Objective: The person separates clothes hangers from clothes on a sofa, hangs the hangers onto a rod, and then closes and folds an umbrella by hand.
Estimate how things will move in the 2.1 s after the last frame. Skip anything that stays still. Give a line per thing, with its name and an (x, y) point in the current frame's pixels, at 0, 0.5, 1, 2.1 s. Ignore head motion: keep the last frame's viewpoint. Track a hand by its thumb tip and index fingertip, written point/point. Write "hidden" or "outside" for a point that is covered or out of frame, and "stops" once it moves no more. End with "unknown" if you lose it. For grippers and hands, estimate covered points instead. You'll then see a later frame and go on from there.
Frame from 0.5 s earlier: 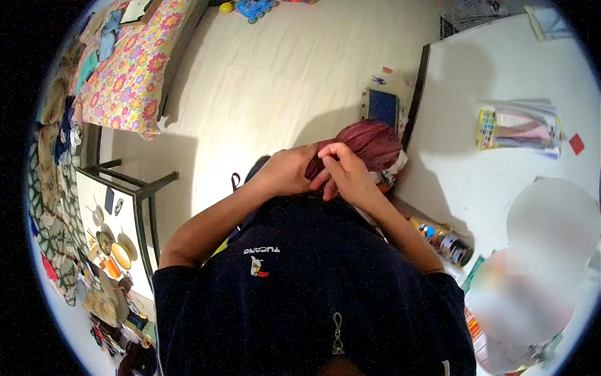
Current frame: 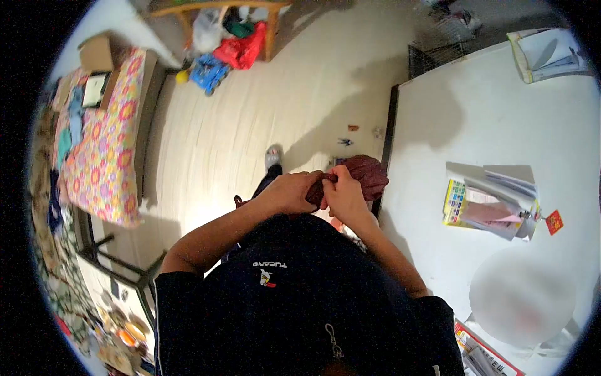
maroon folding umbrella: (319, 190) (364, 24) outside outside
left hand: (316, 204)/(320, 177) (356, 34)/(365, 27) outside outside
right hand: (326, 180)/(329, 173) (382, 33)/(382, 27) outside outside

